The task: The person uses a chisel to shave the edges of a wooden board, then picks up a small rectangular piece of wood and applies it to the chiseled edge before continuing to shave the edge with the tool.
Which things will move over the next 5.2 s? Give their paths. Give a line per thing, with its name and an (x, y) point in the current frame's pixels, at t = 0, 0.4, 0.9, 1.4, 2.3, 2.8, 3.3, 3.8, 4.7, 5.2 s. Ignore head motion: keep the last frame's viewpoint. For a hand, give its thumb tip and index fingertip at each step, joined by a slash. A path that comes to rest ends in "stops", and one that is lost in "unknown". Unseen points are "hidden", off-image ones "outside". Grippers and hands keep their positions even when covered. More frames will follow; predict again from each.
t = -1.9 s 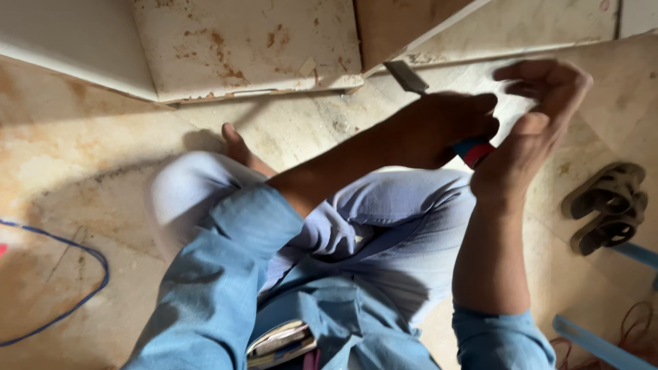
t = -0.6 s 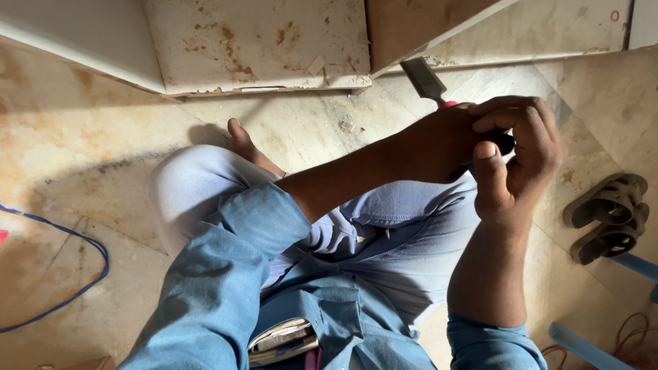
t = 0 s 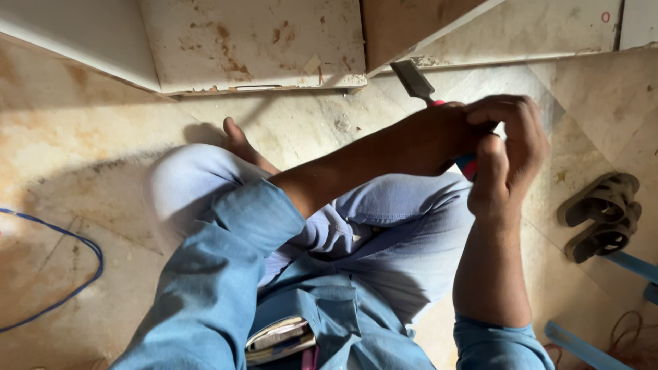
left hand: (469, 155)/(482, 155) (470, 138)/(479, 133) (469, 153)/(486, 152) (454, 150)/(478, 153) (469, 162)/(466, 151) (473, 167)/(474, 151) (479, 162)/(484, 137) (480, 151)/(478, 128) (473, 163)/(469, 148) (469, 158)/(473, 144)
right hand: (494, 145)/(477, 126) (471, 104)/(473, 101) (487, 136)/(481, 132) (489, 138)/(474, 131) (481, 132)/(475, 123) (504, 133)/(500, 91) (453, 124)/(451, 98) (431, 157)/(435, 114) (494, 158)/(479, 116) (442, 128)/(447, 109)

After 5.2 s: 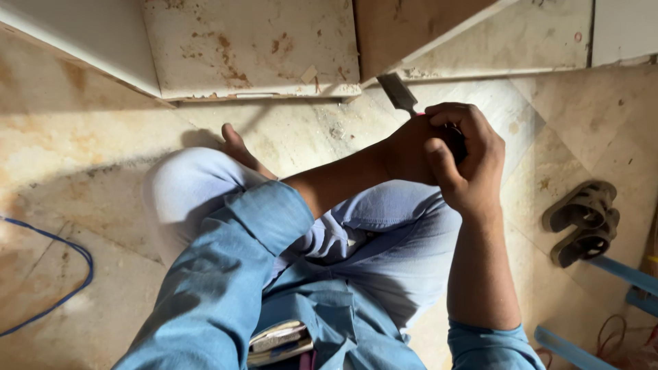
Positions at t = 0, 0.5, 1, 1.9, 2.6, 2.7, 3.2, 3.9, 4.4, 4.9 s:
chisel with red and blue handle: (417, 117) (420, 121) (422, 120) (418, 126) (413, 115) (414, 116) (414, 132) (404, 121) stops
left hand: (454, 170)/(459, 157) (453, 178)/(459, 166) (455, 168)/(464, 152) (458, 174)/(445, 162) (456, 157)/(455, 138) (453, 158)/(452, 141) (455, 187)/(453, 177) (437, 173)/(447, 155) (447, 159)/(444, 146) (440, 173)/(441, 162)
right hand: (430, 141)/(435, 124) (444, 142)/(445, 126) (447, 127)/(444, 108) (431, 145)/(447, 111) (418, 158)/(419, 124) (419, 158)/(417, 125) (437, 159)/(436, 145) (429, 125)/(429, 113) (412, 160)/(409, 129) (435, 145)/(425, 127)

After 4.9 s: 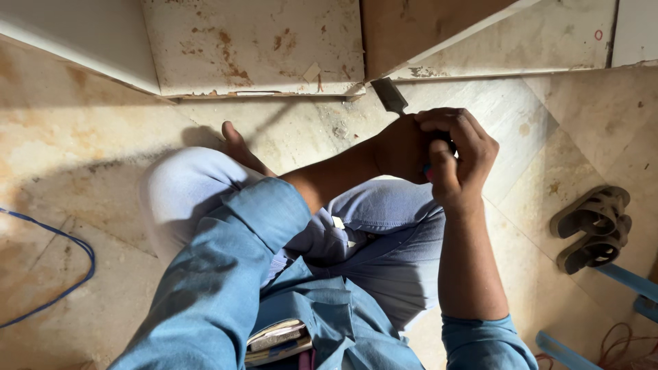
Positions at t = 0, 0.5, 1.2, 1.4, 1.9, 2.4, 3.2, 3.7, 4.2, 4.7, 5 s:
chisel with red and blue handle: (405, 120) (407, 128) (406, 118) (403, 123) (394, 109) (398, 121) (404, 123) (388, 116) (387, 120) (379, 131) (398, 144)
left hand: (443, 172)/(445, 160) (437, 175)/(434, 164) (439, 165)/(438, 155) (431, 176)/(434, 169) (432, 159)/(428, 151) (430, 174)/(430, 165) (430, 174)/(432, 161) (422, 166)/(420, 159) (410, 164)/(410, 161) (404, 170)/(401, 166) (417, 186)/(418, 186)
right hand: (439, 144)/(429, 124) (523, 215)/(550, 171) (416, 151)/(414, 111) (426, 141)/(429, 115) (451, 103)/(437, 86) (460, 131)/(435, 120) (464, 127)/(437, 122) (448, 119)/(426, 118) (434, 123)/(418, 125) (433, 130)/(414, 125) (438, 123)/(415, 120)

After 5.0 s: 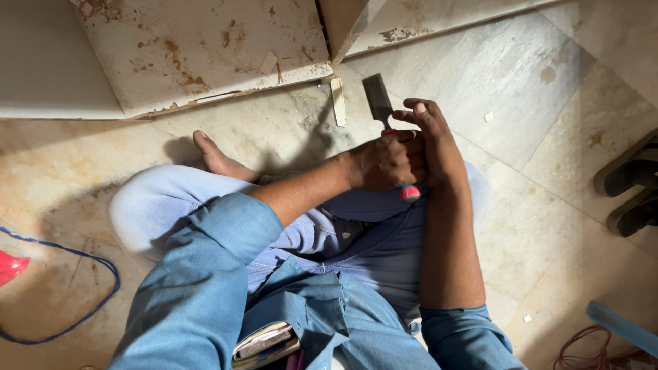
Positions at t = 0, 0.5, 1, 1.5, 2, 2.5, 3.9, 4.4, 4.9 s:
chisel with red and blue handle: (389, 132) (413, 130) (419, 127) (424, 129) (399, 160) (410, 156) (525, 74) (528, 70) (512, 66)
small rectangular wood strip: (338, 102) (338, 102) (325, 91) (332, 94) (448, 145) (448, 102) (479, 41) (488, 62) (472, 62)
left hand: (415, 173)/(418, 172) (387, 178)/(402, 150) (330, 114)/(334, 101) (334, 115)/(337, 110) (433, 141)/(455, 120) (439, 111)/(453, 94) (461, 58)/(444, 58) (464, 80)/(467, 77) (448, 73)/(449, 72)
right hand: (421, 104)/(404, 101) (420, 105)/(410, 111) (431, 103)/(426, 110) (434, 109)/(428, 111) (402, 141)/(399, 141) (413, 135)/(409, 135) (474, 57)/(469, 45) (468, 67)/(464, 62) (462, 66)/(457, 62)

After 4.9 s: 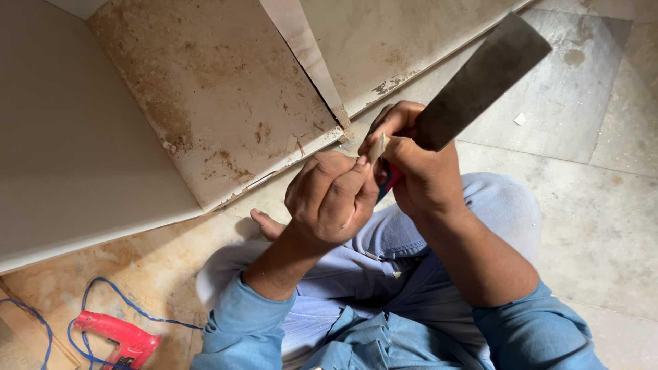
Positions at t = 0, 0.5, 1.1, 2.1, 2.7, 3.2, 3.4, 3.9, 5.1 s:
small rectangular wood strip: (376, 149) (361, 129) (368, 130) (360, 146) (377, 134) (355, 132) (350, 133) (371, 122) (357, 137)
left hand: (368, 157)/(363, 160) (358, 143)/(347, 146) (366, 144)/(353, 146) (357, 140)/(352, 142) (371, 143)/(359, 152) (353, 137)/(341, 143) (346, 131)/(340, 138) (371, 140)/(360, 137) (351, 131)/(348, 132)
right hand: (386, 142)/(380, 140) (378, 127)/(375, 117) (381, 126)/(384, 117) (385, 134)/(384, 127) (378, 135)/(377, 132) (388, 126)/(382, 130) (378, 137)/(378, 136) (372, 135)/(380, 129) (384, 131)/(377, 132)

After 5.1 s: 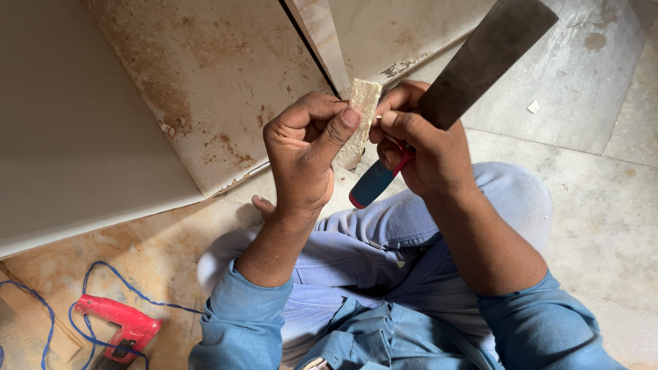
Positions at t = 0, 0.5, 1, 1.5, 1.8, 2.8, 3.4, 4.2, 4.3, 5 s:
chisel with red and blue handle: (436, 110) (434, 110) (403, 105) (347, 142) (333, 160) (335, 154) (343, 140) (346, 143) (347, 143) (349, 138)
small rectangular wood strip: (359, 121) (371, 105) (283, 78) (326, 127) hidden hidden hidden hidden hidden hidden
left hand: (352, 115)/(350, 116) (359, 115)/(353, 121) (274, 77)/(265, 65) (327, 136)/(315, 123) (335, 131)/(331, 135) (340, 118)/(331, 132) (339, 119)/(350, 123) (346, 119)/(354, 124) (345, 119)/(353, 124) (344, 122)/(352, 131)
right hand: (388, 116)/(381, 117) (384, 117)/(383, 104) (401, 75)/(388, 67) (351, 120)/(347, 125) (333, 139)/(330, 142) (343, 145)/(322, 163) (340, 149)/(332, 150) (341, 145)/(333, 147) (342, 146)/(335, 152) (340, 143)/(341, 144)

